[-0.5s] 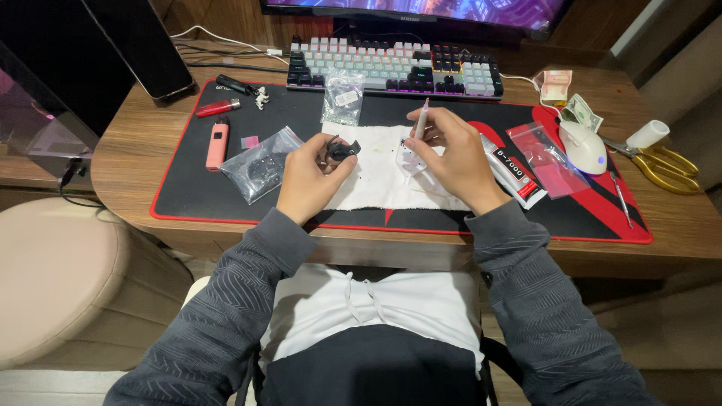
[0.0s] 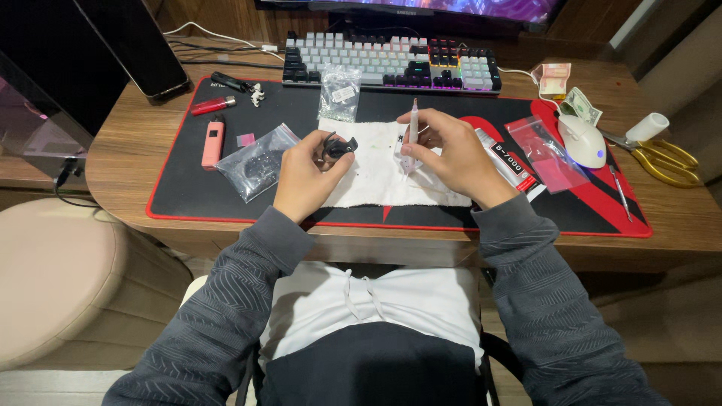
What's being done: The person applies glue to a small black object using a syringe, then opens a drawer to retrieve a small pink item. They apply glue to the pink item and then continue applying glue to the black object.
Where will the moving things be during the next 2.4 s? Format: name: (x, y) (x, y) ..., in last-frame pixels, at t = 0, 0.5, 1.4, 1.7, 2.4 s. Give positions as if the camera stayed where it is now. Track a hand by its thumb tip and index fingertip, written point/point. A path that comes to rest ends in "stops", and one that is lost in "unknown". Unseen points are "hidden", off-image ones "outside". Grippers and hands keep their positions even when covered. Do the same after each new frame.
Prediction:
white pen-like applicator with pink tip: (413, 124) (407, 128) (417, 115) (443, 97) (463, 109)
right hand: (402, 149)/(400, 120) (399, 154)/(397, 128) (400, 138)/(410, 118) (421, 118)/(457, 69) (429, 114)/(422, 114)

